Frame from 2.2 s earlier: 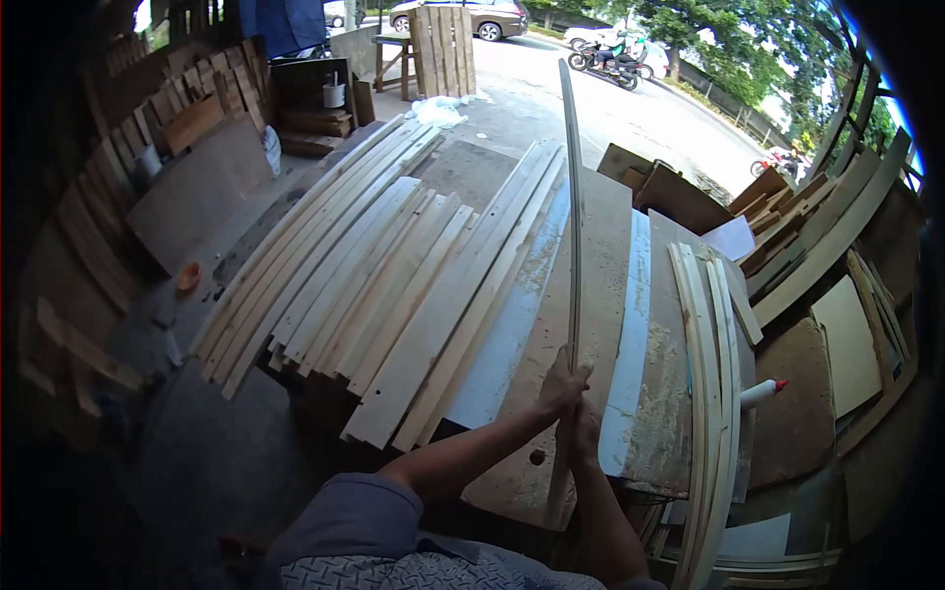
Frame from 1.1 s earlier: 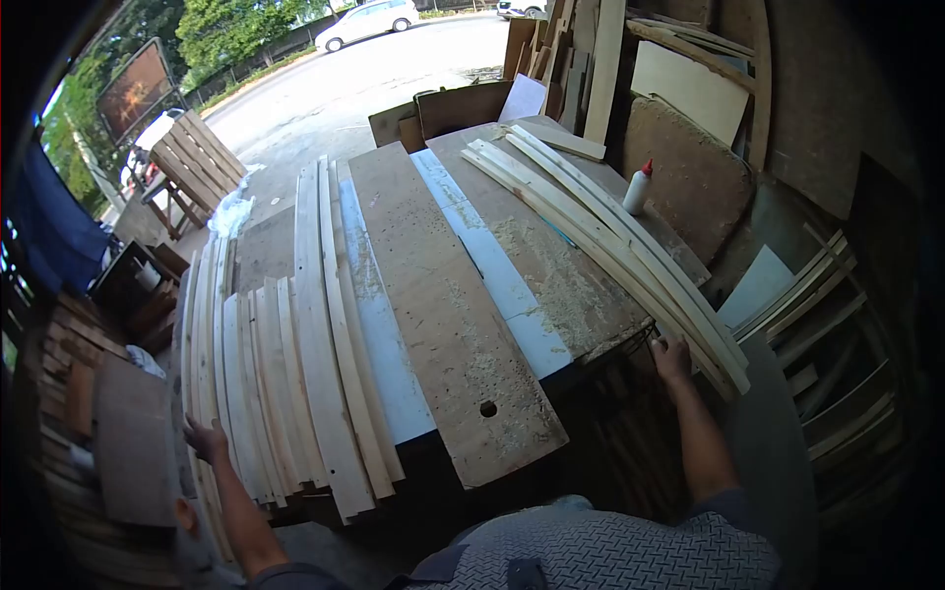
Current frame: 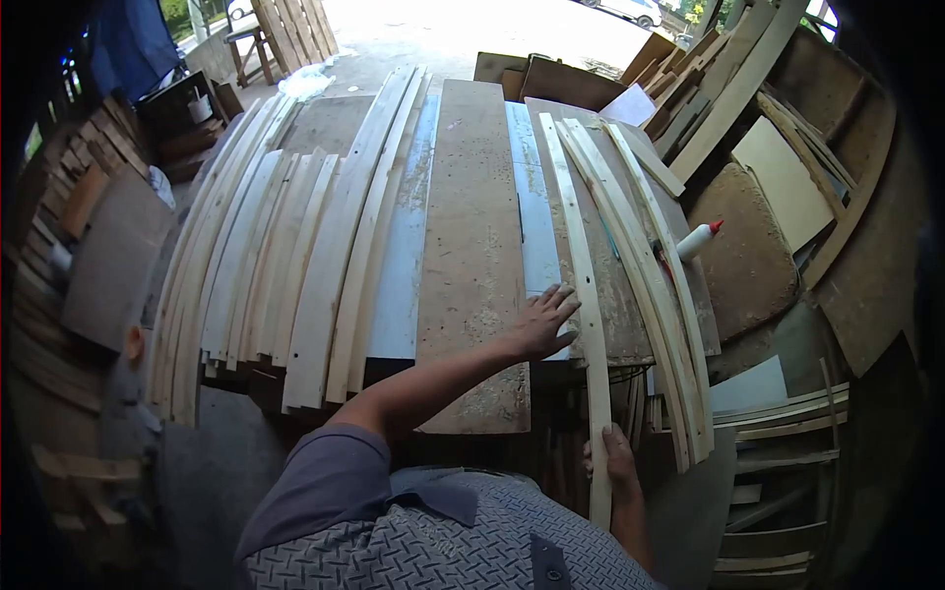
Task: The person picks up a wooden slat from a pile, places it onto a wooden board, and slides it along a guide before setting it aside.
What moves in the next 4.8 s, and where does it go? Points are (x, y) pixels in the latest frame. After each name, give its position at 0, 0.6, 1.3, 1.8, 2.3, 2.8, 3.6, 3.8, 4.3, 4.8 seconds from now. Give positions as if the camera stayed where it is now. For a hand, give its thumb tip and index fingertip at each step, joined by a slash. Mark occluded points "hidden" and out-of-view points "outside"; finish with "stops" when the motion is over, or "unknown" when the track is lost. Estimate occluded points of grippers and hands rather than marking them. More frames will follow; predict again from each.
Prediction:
long pale wooden slat: (585, 280) (478, 293) (467, 272) (484, 253) (498, 243) (520, 234) (547, 235) (545, 229) (536, 210) (549, 199)
left hand: (573, 335)/(576, 304) (565, 347)/(565, 320) (561, 329)/(557, 299) (544, 309)/(538, 272) (543, 310)/(533, 269) (540, 302)/(531, 262) (538, 279)/(533, 240) (536, 266)/(532, 228) (535, 227)/(528, 197) unknown
right hand: (607, 426)/(595, 432) (572, 432)/(556, 443) (540, 448)/(548, 444) (529, 450)/(545, 444) (527, 449)/(542, 440) (520, 446)/(544, 424) (536, 390)/(547, 377) (536, 374)/(547, 362) (533, 328)/(543, 319) (534, 348)/(545, 340)

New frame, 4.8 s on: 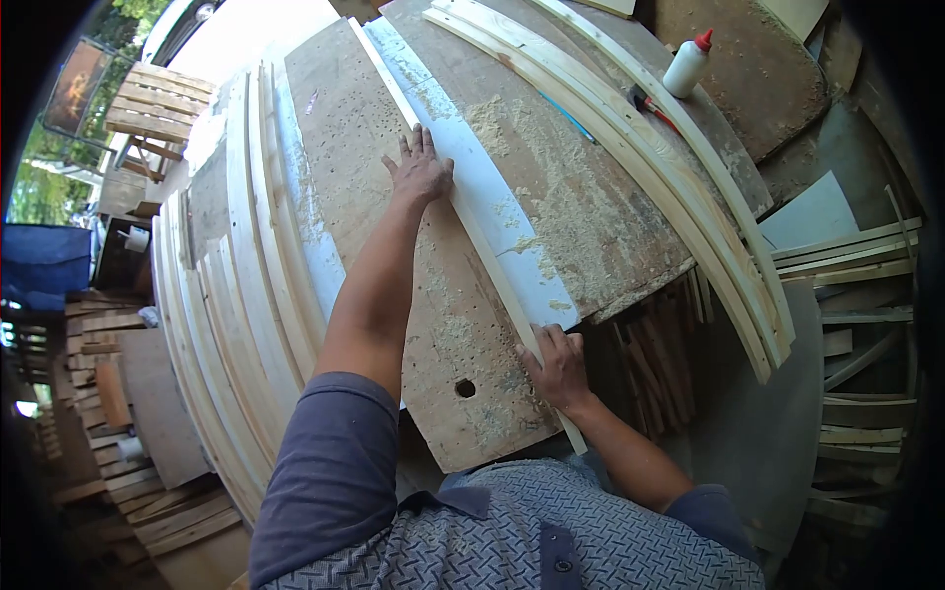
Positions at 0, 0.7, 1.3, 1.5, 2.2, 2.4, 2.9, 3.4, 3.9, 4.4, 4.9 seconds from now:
long pale wooden slat: (428, 155) (417, 124) (413, 132) (404, 122) (384, 99) (381, 91) (377, 78) (368, 61) (358, 45) (354, 65) (200, 301)
right hand: (522, 351)/(535, 327) (508, 311)/(517, 291) (474, 250)/(482, 235) (465, 234)/(473, 220) (431, 171)/(443, 168) (422, 153)/(434, 153) (406, 122)/(419, 124) (389, 93)/(403, 93) (383, 69)/(397, 71) (456, 147)/(466, 163) (351, 440)/(352, 414)

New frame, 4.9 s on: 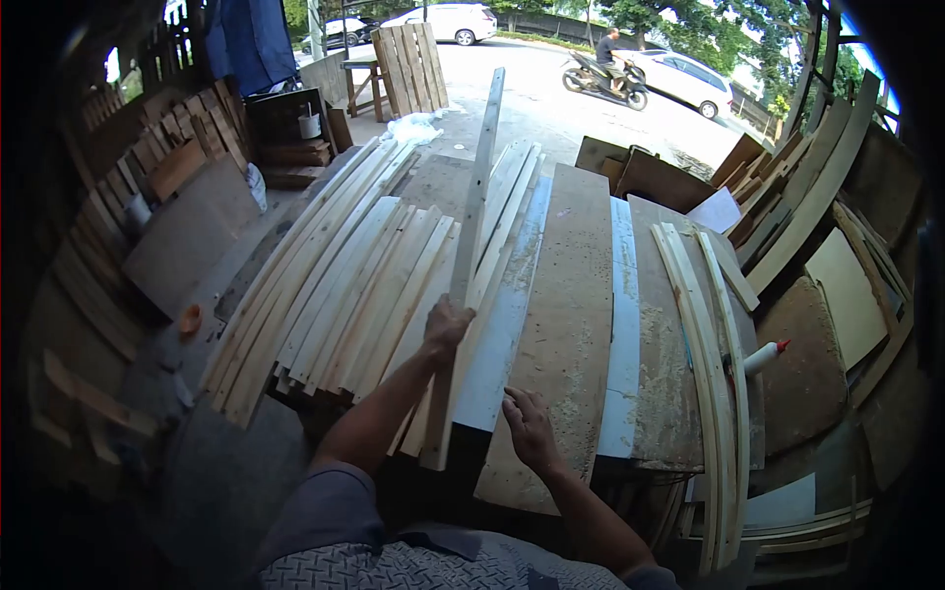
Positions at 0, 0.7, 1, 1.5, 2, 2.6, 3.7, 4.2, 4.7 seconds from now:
long pale wooden slat: (470, 236) (328, 227) hidden hidden hidden hidden hidden hidden hidden
long pale wooden slat: (700, 354) (700, 354) (733, 387) (736, 384) (679, 395) (624, 382) (609, 363) (613, 356) (619, 354)
left hand: (473, 312)/(454, 303) (283, 308)/(268, 290) (300, 287)/(279, 267) (436, 308)/(429, 281) (633, 421)/(634, 393) (635, 419)/(634, 383) (623, 402)/(621, 366) stops
right hand: (514, 403)/(515, 392) (659, 487)/(660, 489) (710, 492)/(723, 489) (712, 498)/(723, 489) (656, 518)/(652, 521) (613, 518)/(606, 522) (586, 526)/(599, 519) (582, 526)/(595, 519) (578, 523)/(595, 517)

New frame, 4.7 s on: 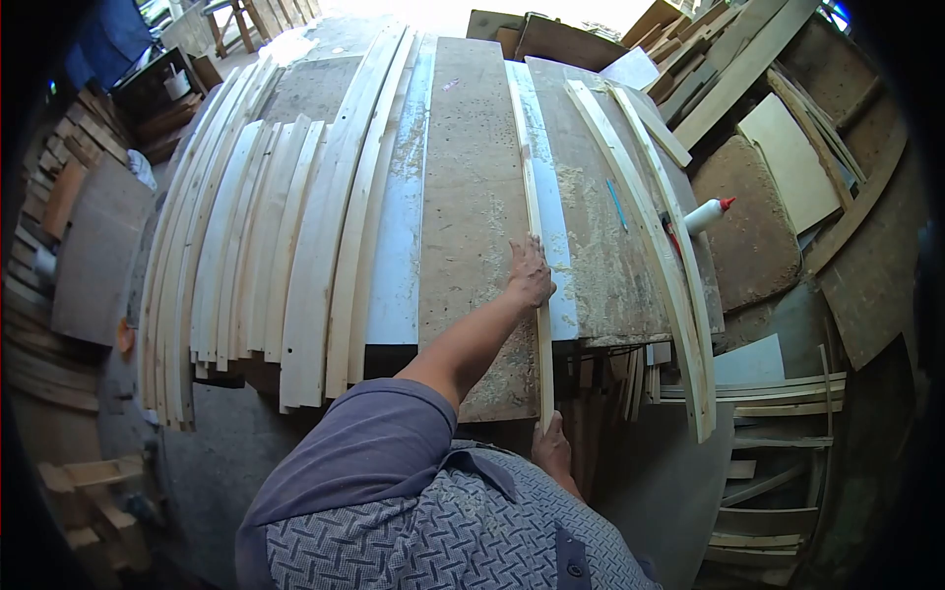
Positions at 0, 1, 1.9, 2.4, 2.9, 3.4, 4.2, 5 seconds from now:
long pale wooden slat: (534, 230) (538, 197) (545, 187) (536, 172) (541, 177) (538, 150) (525, 117) (517, 104)
left hand: (550, 282)/(539, 242) (546, 235)/(536, 199) (516, 196)/(504, 172) (547, 232)/(541, 213) (545, 232)/(542, 209) (481, 209)/(469, 185) stops
right hand: (539, 425)/(555, 413) (547, 369)/(555, 360) (541, 287)/(545, 285) (538, 244)/(539, 246) (540, 290)/(547, 283) (537, 256)/(542, 254) (530, 198)/(535, 201) (521, 152)/(527, 158)

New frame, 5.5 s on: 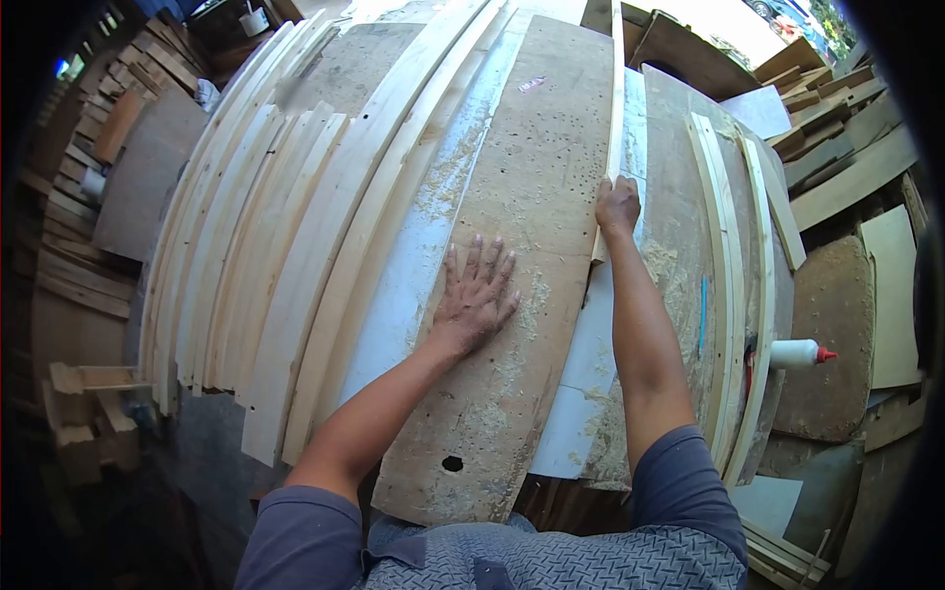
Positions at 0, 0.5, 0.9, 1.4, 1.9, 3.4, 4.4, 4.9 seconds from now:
long pale wooden slat: (617, 103) (630, 105) (676, 172) (507, 260) (165, 247) hidden hidden hidden
long pale wooden slat: hidden (725, 364) (725, 364) (725, 364) (725, 364) (713, 421) (575, 398) (575, 394)
left hand: (516, 294)/(510, 251) (514, 295)/(509, 252) (513, 296)/(508, 253) (512, 431)/(524, 392) (177, 297)/(174, 280) (309, 397)/(304, 364) (580, 459)/(592, 403) (579, 460)/(594, 406)
right hand: (606, 177)/(613, 186) (637, 185)/(643, 195) (691, 316)/(678, 323) (527, 513)/(507, 512) (417, 504)/(414, 493) (657, 548)/(668, 541) (501, 581)/(499, 579) (497, 578)/(503, 573)

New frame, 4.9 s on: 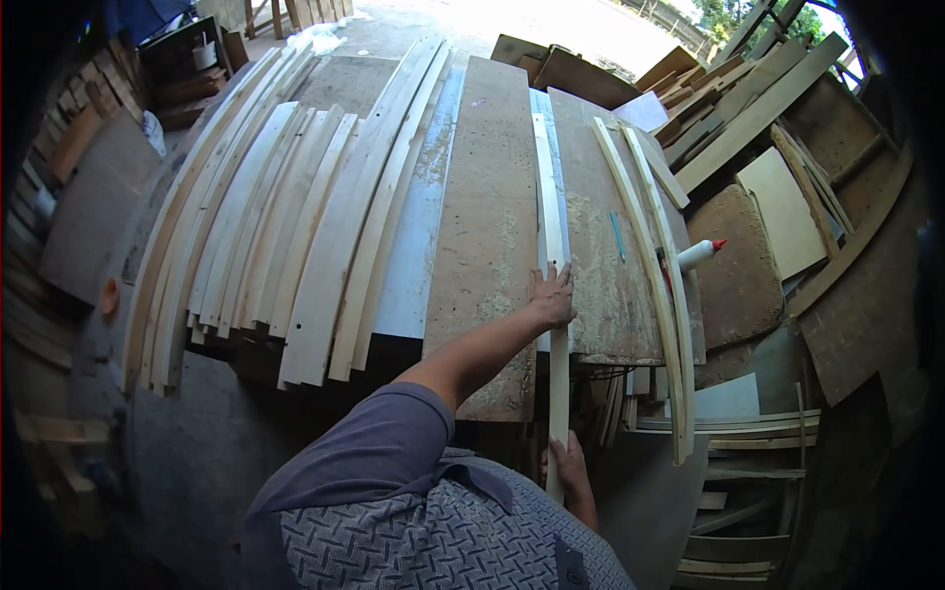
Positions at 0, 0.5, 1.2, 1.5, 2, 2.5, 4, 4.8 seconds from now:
long pale wooden slat: (555, 263) (546, 258) (546, 251) (549, 248) (549, 240) (546, 224) (545, 190) (536, 170)
left hand: (573, 311)/(569, 271) (557, 301)/(552, 261) (552, 301)/(549, 261) (553, 295)/(550, 256) (554, 279)/(552, 241) (551, 250)/(550, 216) (505, 212)/(495, 189) unknown
right hand: (552, 437)/(553, 438) (534, 446)/(550, 432) (528, 439)/(546, 425) (535, 427)/(547, 417) (540, 405)/(547, 398) (546, 369)/(553, 363) (542, 252)/(544, 257) (539, 201)/(542, 209)

